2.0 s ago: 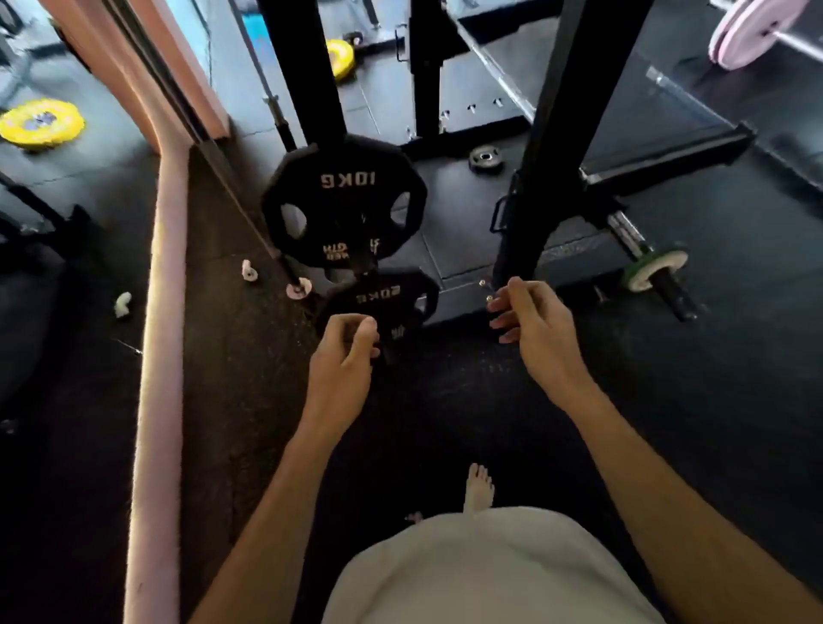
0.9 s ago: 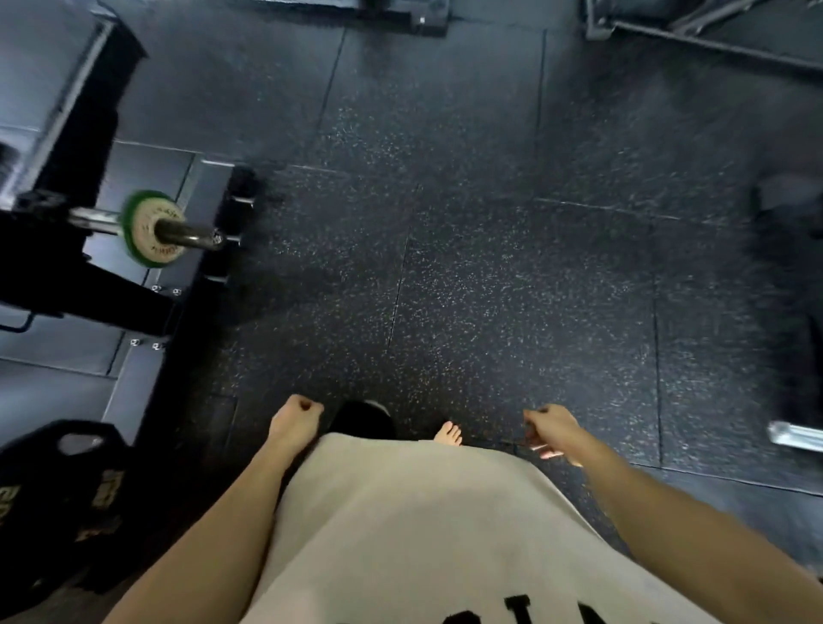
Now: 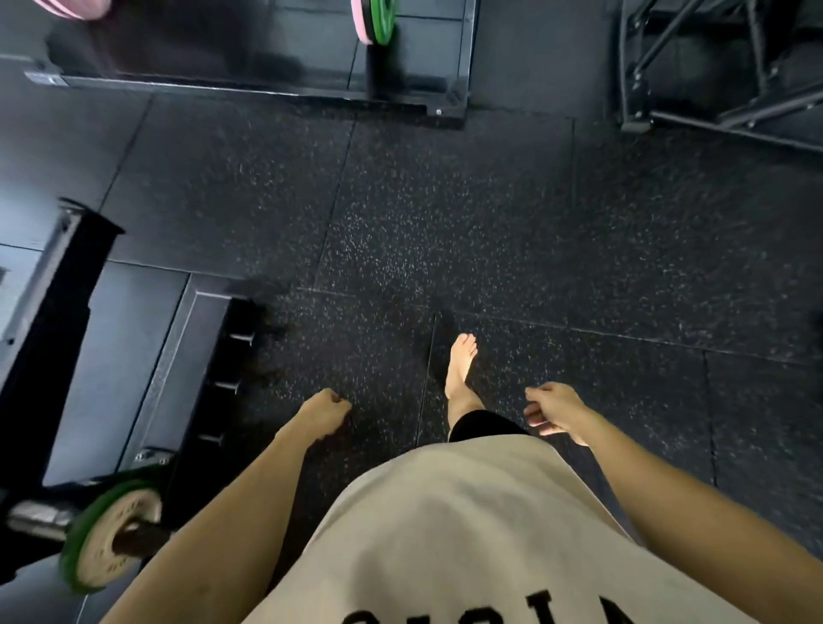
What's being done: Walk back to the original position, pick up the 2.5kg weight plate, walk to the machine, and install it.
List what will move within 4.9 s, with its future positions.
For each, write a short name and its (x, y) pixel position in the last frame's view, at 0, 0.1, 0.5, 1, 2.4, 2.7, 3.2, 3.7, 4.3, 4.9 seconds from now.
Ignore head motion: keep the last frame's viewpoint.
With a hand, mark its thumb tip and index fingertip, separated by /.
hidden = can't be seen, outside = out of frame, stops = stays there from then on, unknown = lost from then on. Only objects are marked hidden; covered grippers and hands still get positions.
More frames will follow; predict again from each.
left hand: (346, 396)/(341, 401) (340, 361)/(335, 368) (307, 268)/(307, 277) (180, 151)/(186, 164) outside outside outside outside outside outside
right hand: (526, 383)/(526, 393) (515, 339)/(515, 350) (434, 186)/(439, 195) (287, 71)/(292, 73) outside outside outside outside outside outside

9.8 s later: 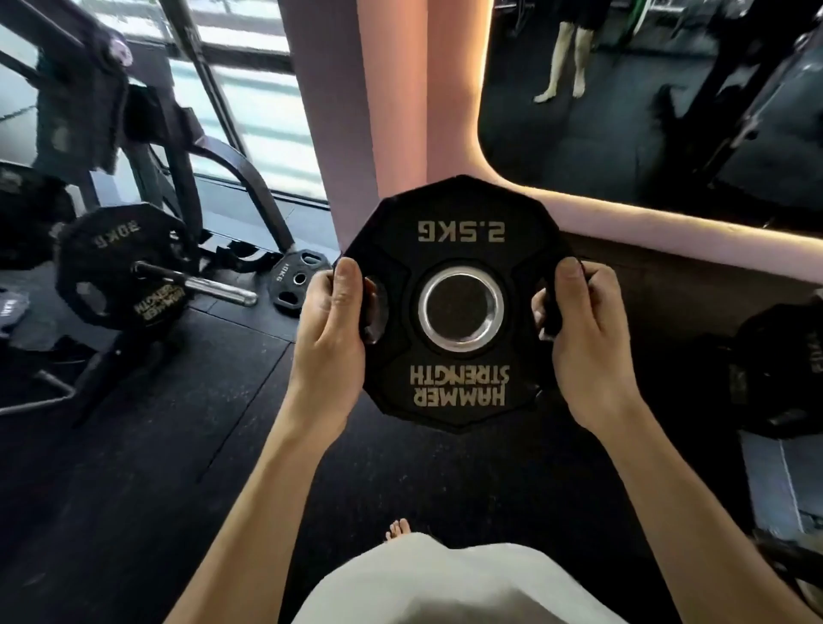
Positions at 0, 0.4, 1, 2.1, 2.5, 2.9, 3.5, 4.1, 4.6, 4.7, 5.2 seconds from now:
black 2.5kg weight plate: (460, 308) (468, 145) (566, 42) outside outside hidden hidden hidden hidden hidden hidden
left hand: (348, 248)/(375, 277) (398, 87)/(410, 132) outside outside outside outside outside unknown
right hand: (564, 244)/(545, 266) (535, 97)/(525, 115) outside outside outside unknown

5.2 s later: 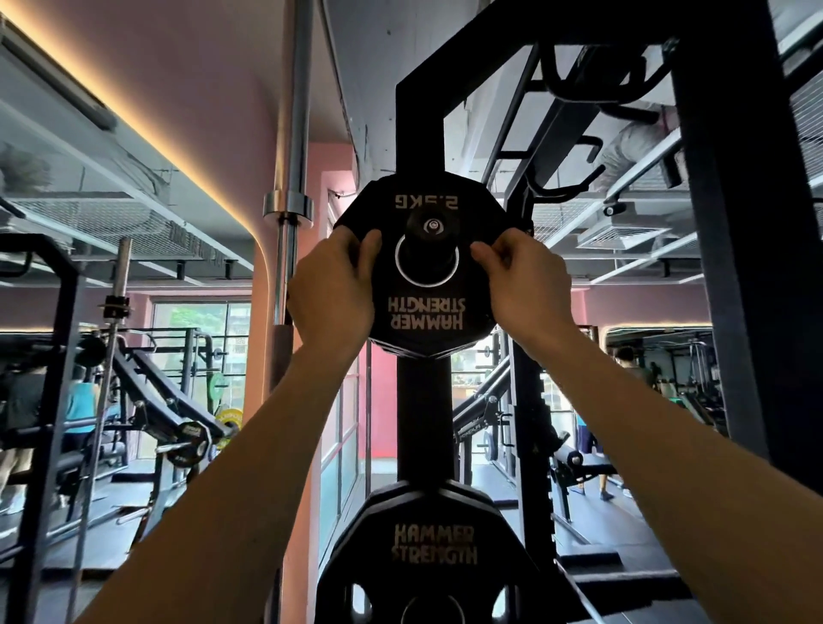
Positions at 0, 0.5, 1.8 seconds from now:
left hand: (368, 225)/(357, 256) (362, 354)/(342, 384) (388, 567)/(366, 557)
right hand: (477, 237)/(490, 261) (481, 369)/(498, 390) (457, 576)/(475, 612)

